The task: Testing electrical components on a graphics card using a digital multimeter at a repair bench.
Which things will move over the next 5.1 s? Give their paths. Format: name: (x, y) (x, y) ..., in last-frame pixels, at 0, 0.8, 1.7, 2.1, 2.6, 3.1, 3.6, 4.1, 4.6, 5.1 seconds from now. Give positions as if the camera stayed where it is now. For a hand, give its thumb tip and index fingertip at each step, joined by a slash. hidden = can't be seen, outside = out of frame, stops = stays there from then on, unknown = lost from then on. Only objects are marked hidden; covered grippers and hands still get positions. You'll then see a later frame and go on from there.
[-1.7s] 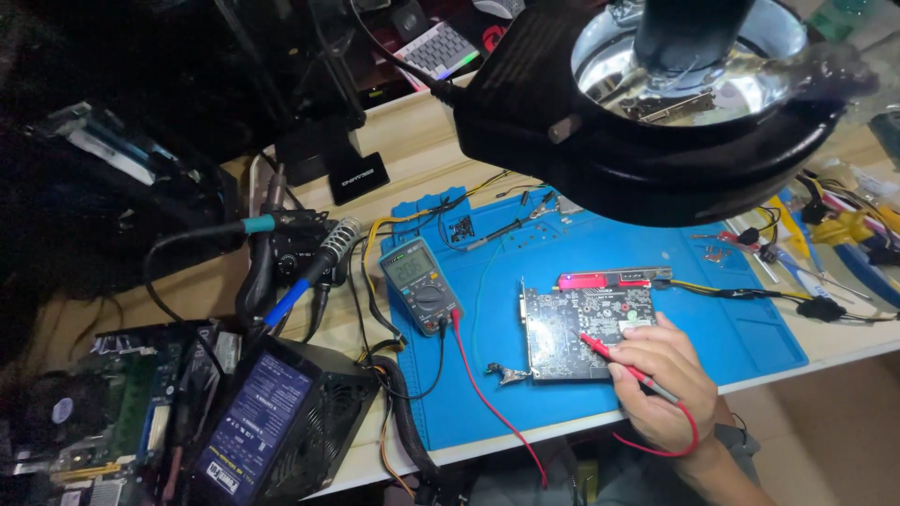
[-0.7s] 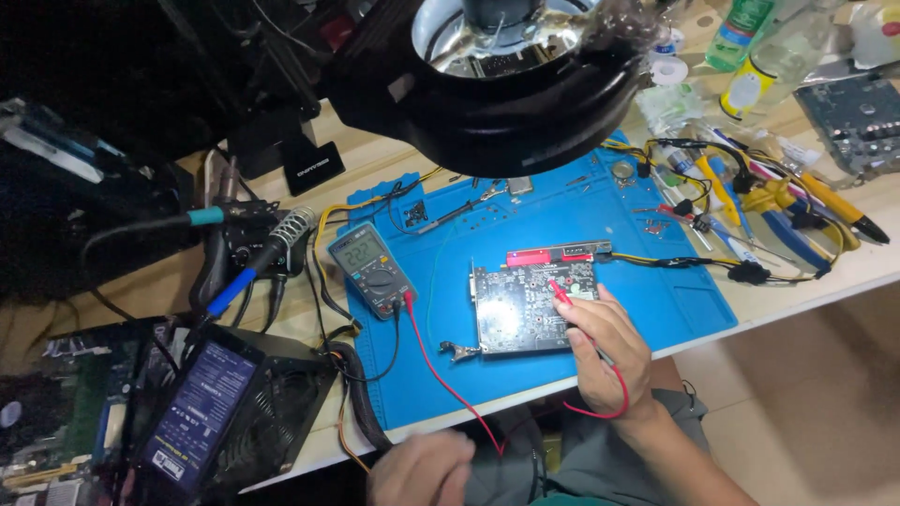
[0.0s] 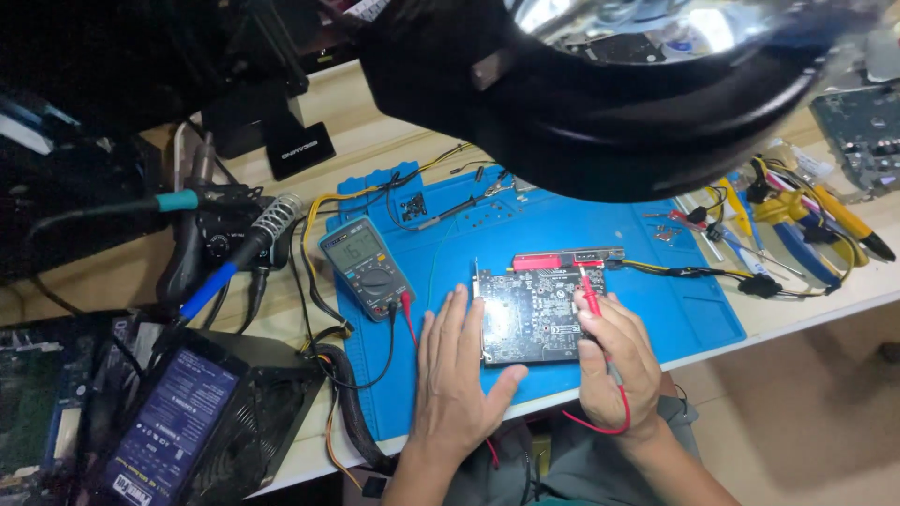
red multimeter probe: (598, 320) (637, 316) (627, 328) (626, 327) (627, 328) (626, 324) (623, 319) (613, 317) (578, 331) (577, 318)
left hand: (523, 365)/(482, 302) (493, 354)/(474, 307) (489, 353)/(453, 301) (488, 350)/(448, 294) (491, 348)/(454, 292) (492, 351)/(454, 294) (494, 351)/(454, 295) (496, 354)/(462, 303) (492, 347)/(465, 305) (513, 365)/(474, 300)
right hand: (583, 341)/(583, 316) (596, 332)/(622, 299) (590, 342)/(609, 330) (590, 343)/(609, 330) (591, 343)/(611, 334) (592, 339)/(610, 329) (587, 335)/(605, 319) (576, 338)/(594, 311) (568, 347)/(562, 318) (568, 327)/(561, 296)

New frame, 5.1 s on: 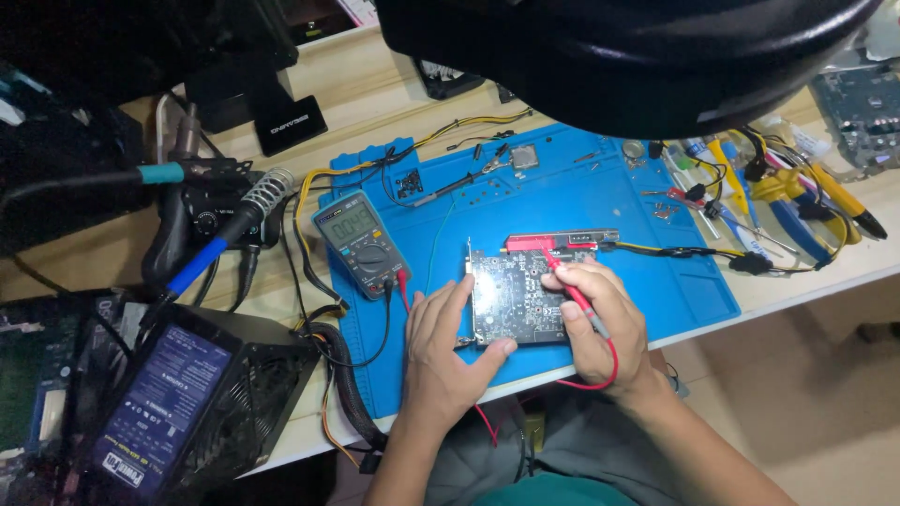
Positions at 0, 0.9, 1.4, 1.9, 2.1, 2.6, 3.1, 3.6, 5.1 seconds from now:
graphics card with riser adapter: (529, 298) (530, 291) (538, 289) (537, 295) (546, 316) (536, 304) (540, 294) (545, 253) (536, 289)
red multimeter probe: (575, 295) (595, 297) (632, 301) (629, 316) (634, 327) (620, 319) (632, 311) (641, 254) (636, 298)
left hand: (510, 343)/(471, 279) (502, 341)/(478, 287) (497, 338)/(476, 290) (496, 332)/(455, 273) (502, 337)/(468, 279) (481, 309)/(457, 268) (479, 301)/(470, 277) (492, 267)/(473, 222) (484, 345)/(484, 338)
right hand: (566, 304)/(559, 273) (590, 313)/(578, 289) (605, 324)/(616, 285) (597, 325)/(609, 305) (599, 324)/(622, 312) (575, 345)/(608, 314) (606, 326)/(613, 305) (618, 246)/(615, 249) (611, 318)/(612, 291)

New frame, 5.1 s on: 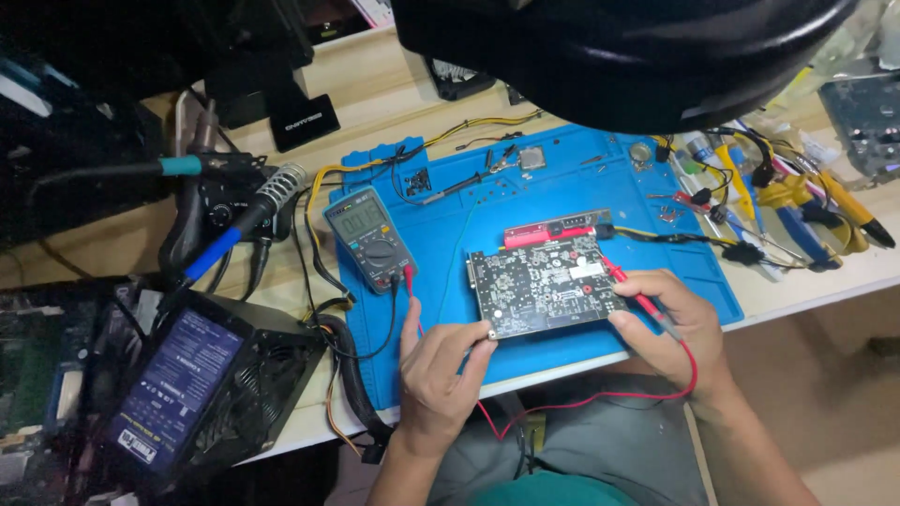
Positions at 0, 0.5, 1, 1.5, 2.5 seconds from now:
red multimeter probe: (641, 299) (646, 319) (600, 356) (597, 350) (593, 349)
right hand: (616, 318)/(618, 291) (633, 320)/(631, 293) (569, 344)/(569, 341) (565, 337)/(563, 333) (562, 335)/(562, 333)

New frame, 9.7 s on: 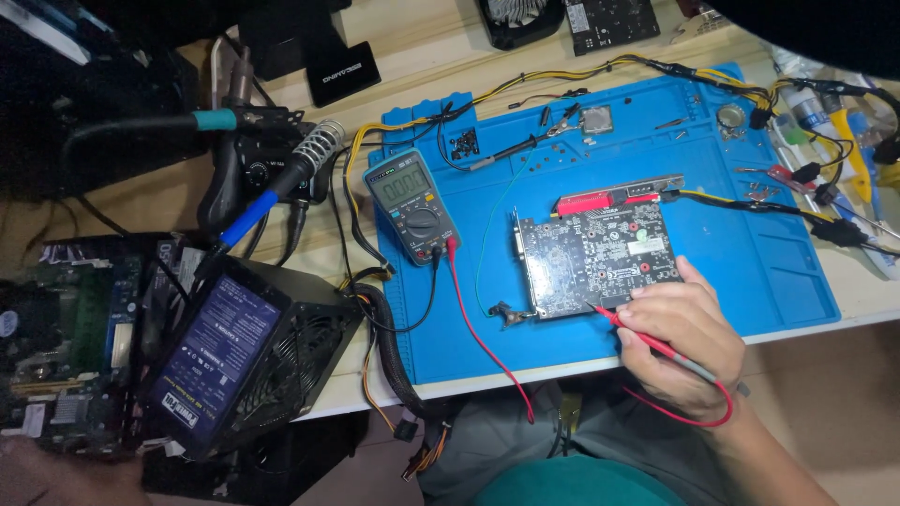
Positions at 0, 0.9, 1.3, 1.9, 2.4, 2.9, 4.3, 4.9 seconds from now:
red multimeter probe: (658, 346) (661, 340) (662, 343) (658, 339) (660, 342) (661, 342) (664, 345) (690, 332)
left hand: (144, 372)/(21, 451) (9, 431)/(28, 384) (20, 438)/(71, 398) (23, 436)/(71, 394) (23, 437)/(80, 409) (24, 438)/(77, 407) (43, 463)/(79, 421) unknown
right hand: (619, 325)/(622, 323) (625, 321)/(630, 319) (625, 322)/(628, 320) (625, 323)/(627, 321) (624, 326)/(628, 322) (628, 328)/(629, 324) (630, 330)/(633, 324) (662, 320)/(656, 303)

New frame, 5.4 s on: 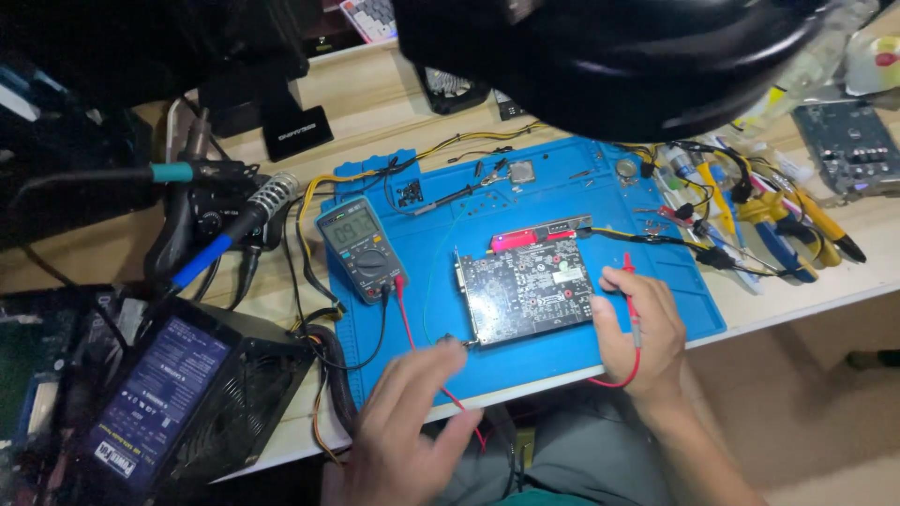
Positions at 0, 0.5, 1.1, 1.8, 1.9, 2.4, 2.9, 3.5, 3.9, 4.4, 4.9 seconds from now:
red multimeter probe: (631, 301) (622, 314) (623, 320) stops
left hand: (474, 410)/(460, 356) (507, 350)/(457, 278) (499, 355)/(459, 287) stops
right hand: (597, 299)/(604, 272) (592, 309)/(594, 289) (587, 319)/(595, 303) stops

